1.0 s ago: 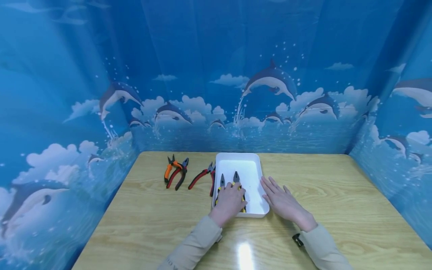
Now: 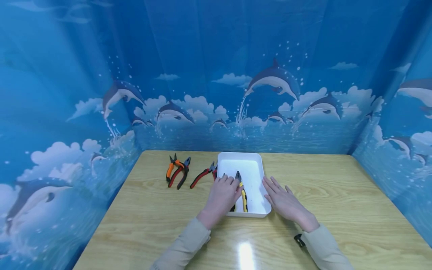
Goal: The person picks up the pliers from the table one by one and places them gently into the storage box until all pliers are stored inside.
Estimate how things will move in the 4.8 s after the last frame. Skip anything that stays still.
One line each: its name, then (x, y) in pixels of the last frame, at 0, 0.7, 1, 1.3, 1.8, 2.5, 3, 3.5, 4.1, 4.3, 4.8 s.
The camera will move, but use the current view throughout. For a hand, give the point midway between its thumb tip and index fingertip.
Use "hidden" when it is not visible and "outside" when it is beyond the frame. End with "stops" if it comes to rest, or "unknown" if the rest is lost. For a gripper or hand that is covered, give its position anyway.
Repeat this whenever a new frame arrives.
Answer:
red and black pliers with silver jaws: (208, 173) (208, 173) (208, 173) (208, 173) (211, 172) (212, 171) (210, 172) (209, 174) (207, 179) stops
left hand: (239, 188) (218, 174) (213, 172) (210, 173) (207, 176) (208, 179) (205, 181) (203, 185) (201, 191) (200, 195) (200, 198)

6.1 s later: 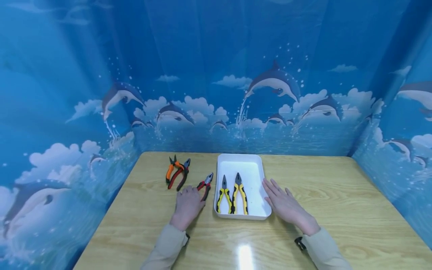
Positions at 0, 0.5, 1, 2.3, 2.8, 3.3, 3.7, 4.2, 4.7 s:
red and black pliers with silver jaws: (205, 184) (205, 184) (205, 185) (209, 173) (223, 177) (240, 184) (247, 190) (252, 190) (253, 191)
left hand: (199, 200) (201, 199) (201, 197) (206, 182) (219, 184) (235, 191) (242, 195) (250, 196) (250, 195)

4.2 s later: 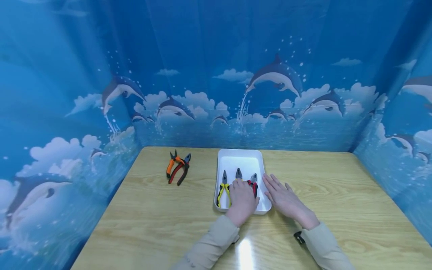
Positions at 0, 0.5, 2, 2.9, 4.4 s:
left hand: (250, 192) (250, 191) (246, 181) (204, 172) (179, 179)

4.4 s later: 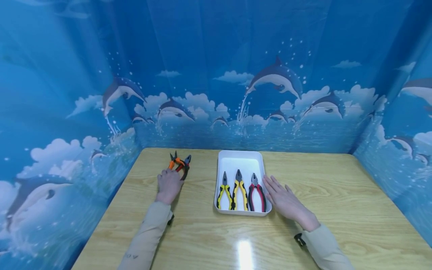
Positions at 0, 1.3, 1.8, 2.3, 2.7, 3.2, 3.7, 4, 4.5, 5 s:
red and black pliers with dark jaws: (184, 166) (189, 174) (192, 176) (197, 179) (199, 181) (201, 182) (201, 181) (202, 182) (200, 178) (201, 171)
left hand: (179, 181) (184, 189) (187, 191) (191, 194) (194, 195) (197, 196) (199, 195) (197, 194) (197, 187) (198, 183)

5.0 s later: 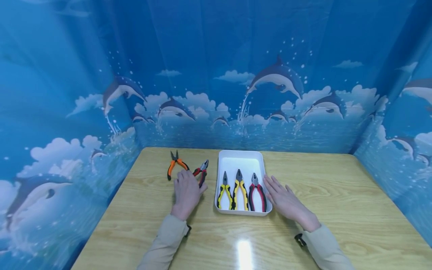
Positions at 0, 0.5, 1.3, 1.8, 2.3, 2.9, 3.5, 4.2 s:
red and black pliers with dark jaws: (201, 171) (204, 171) (227, 172) (231, 175) (231, 177) (231, 175) (231, 173) (230, 170)
left hand: (198, 182) (200, 180) (222, 177) (227, 180) (225, 185) (226, 188) stops

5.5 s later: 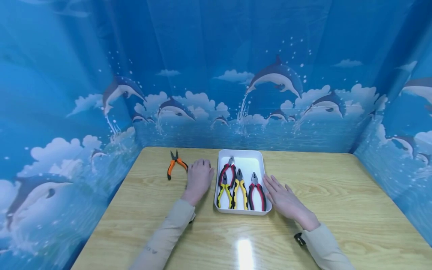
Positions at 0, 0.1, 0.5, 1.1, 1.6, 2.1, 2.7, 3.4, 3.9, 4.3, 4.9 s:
orange needle-nose pliers: (176, 163) (176, 163) (176, 163) (178, 160) (178, 162) (178, 162) (178, 163) (182, 167) (187, 170) (190, 172) (195, 176)
left hand: (211, 169) (206, 168) (189, 162) (181, 167) (178, 170) (175, 171) (176, 173) (182, 177) (185, 181) (189, 183) (193, 187)

